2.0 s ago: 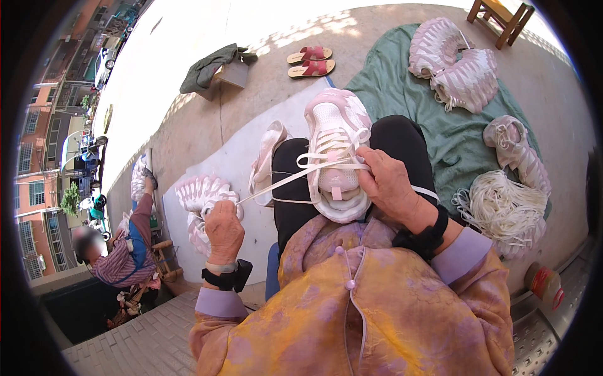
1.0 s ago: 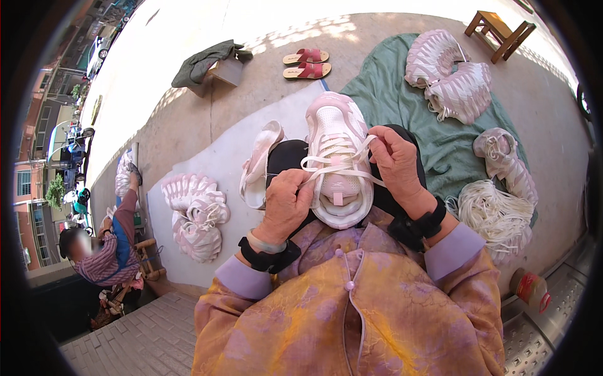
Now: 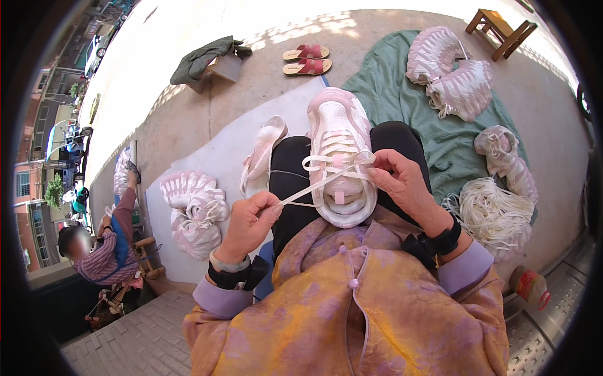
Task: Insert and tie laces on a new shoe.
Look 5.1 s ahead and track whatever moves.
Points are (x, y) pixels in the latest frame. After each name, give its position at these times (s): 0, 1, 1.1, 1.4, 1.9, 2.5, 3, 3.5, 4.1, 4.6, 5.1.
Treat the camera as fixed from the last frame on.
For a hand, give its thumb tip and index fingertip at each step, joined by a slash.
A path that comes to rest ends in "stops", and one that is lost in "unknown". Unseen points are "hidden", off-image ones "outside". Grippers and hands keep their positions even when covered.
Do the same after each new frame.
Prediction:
white shoelace: (340, 166) (337, 166) (337, 166) (339, 167) (339, 166) (342, 163) (342, 164) (345, 163) (341, 163) (348, 163) (354, 156)
left hand: (279, 208)/(278, 212) (274, 202)/(273, 195) (272, 200)/(271, 194) (231, 201)/(231, 196) (275, 207)/(278, 221) (300, 164)/(303, 168) (304, 173)/(309, 180) (313, 175)/(317, 173) (318, 169)/(321, 172) (328, 171)/(323, 172) (333, 171)/(331, 170)
right hand: (373, 168)/(369, 166) (390, 192)/(389, 177) (396, 190)/(393, 177) (459, 181)/(460, 175) (420, 201)/(420, 216) (385, 167)/(381, 167) (376, 162)/(373, 166) (373, 170)/(376, 168) (366, 171)/(374, 168) (360, 188)/(363, 198) (345, 179)/(337, 175)

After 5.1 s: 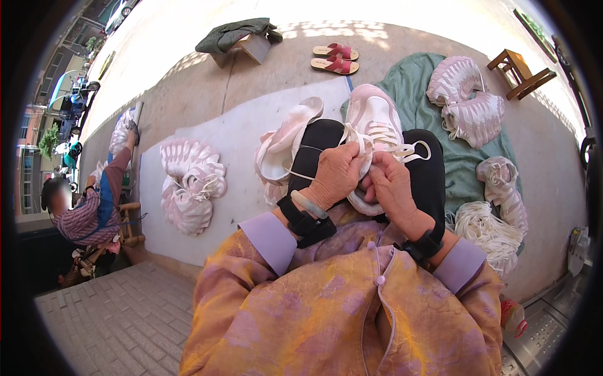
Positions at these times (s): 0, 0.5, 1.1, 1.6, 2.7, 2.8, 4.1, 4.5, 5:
white shoelace: (384, 147) (381, 144) (382, 153) (381, 147) (374, 142) (374, 142) (375, 156) (392, 149) (375, 147)
left hand: (363, 156)/(361, 155) (359, 152)/(357, 157) (346, 150)/(346, 153) (378, 176)/(382, 172) (380, 164)/(383, 169) (378, 166)/(380, 171) (253, 141)/(256, 144) (255, 139)/(259, 143) (262, 142)/(257, 149)
right hand: (371, 167)/(363, 162) (367, 160)/(359, 163) (440, 215)/(436, 219) (396, 183)/(402, 159) (388, 179)/(393, 152) (389, 180)/(396, 150) (423, 151)/(416, 148) (428, 163)/(426, 165) (405, 194)/(403, 171)

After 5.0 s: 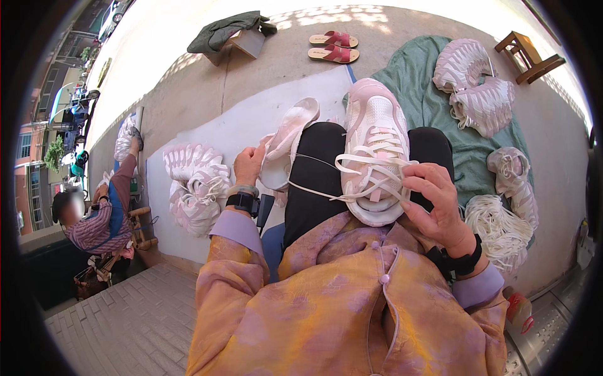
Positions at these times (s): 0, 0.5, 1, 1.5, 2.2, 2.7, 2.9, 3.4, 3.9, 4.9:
laced pink and white shoe upper: (376, 152) (376, 151) (377, 150) (370, 150) (373, 149) (372, 151) (372, 151) (372, 152) (361, 149) (361, 149)
white shoelace: (374, 164) (368, 161) (368, 161) (368, 161) (368, 161) (368, 161) (368, 161) (368, 161) (386, 154) (407, 146)
unlaced pink and white shoe upper: (288, 141) (300, 132) (292, 143) (271, 125) (294, 137) (299, 136) (281, 143) (276, 153) (292, 143) (289, 147)
unlaced pink and white shoe upper: hidden hidden (273, 172) (222, 133) (269, 190) (262, 184) (238, 130) (234, 135) (240, 147) (241, 170)
left hand: (263, 145)/(260, 152) (281, 138)/(277, 138) (275, 160)/(273, 146) (208, 142)/(214, 129) (248, 159)/(240, 137) (250, 160)/(248, 154) (247, 185)/(235, 193) (254, 204)/(245, 211) (287, 200)/(275, 210) (310, 245)/(298, 240)
right hand: (409, 207)/(407, 183) (411, 197)/(419, 170) (405, 192)/(414, 169) (404, 179)/(408, 159) (409, 177)/(409, 160) (406, 179)/(408, 161) (408, 179)/(410, 161) (407, 184)/(415, 174) (298, 149)/(313, 173) (292, 105)/(280, 122)

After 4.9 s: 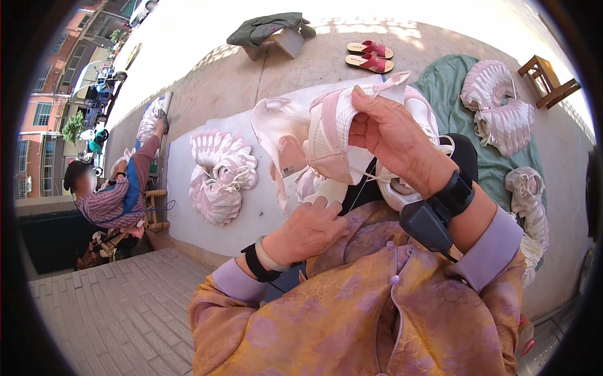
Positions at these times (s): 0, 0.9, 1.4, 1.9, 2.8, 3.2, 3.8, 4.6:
laced pink and white shoe upper: (423, 132) (423, 132) (423, 132) (423, 132) (410, 143) (438, 118) hidden hidden
white shoelace: (439, 147) (436, 145) (350, 201) (418, 143) (399, 134) hidden hidden hidden
unlaced pink and white shoe upper: (344, 127) (377, 146) (410, 157) (366, 161) (324, 150) (395, 159) (414, 148) (418, 159)
unlaced pink and white shoe upper: (285, 150) (306, 133) (278, 194) (307, 146) (274, 168) (301, 173) stops
left hand: (342, 233)/(332, 226) (330, 154)/(340, 157) (338, 209)/(339, 199) (348, 166)/(351, 161) (304, 163)/(316, 148) (356, 161)/(358, 159) (395, 157)/(382, 160) (410, 192)/(399, 173)
right hand: (350, 90)/(336, 105) (397, 135)/(373, 143) (456, 136)/(429, 127) (381, 151)/(369, 174) (416, 196)/(435, 174) (421, 194)/(437, 178) (429, 178)/(439, 156) (432, 208)/(441, 188)

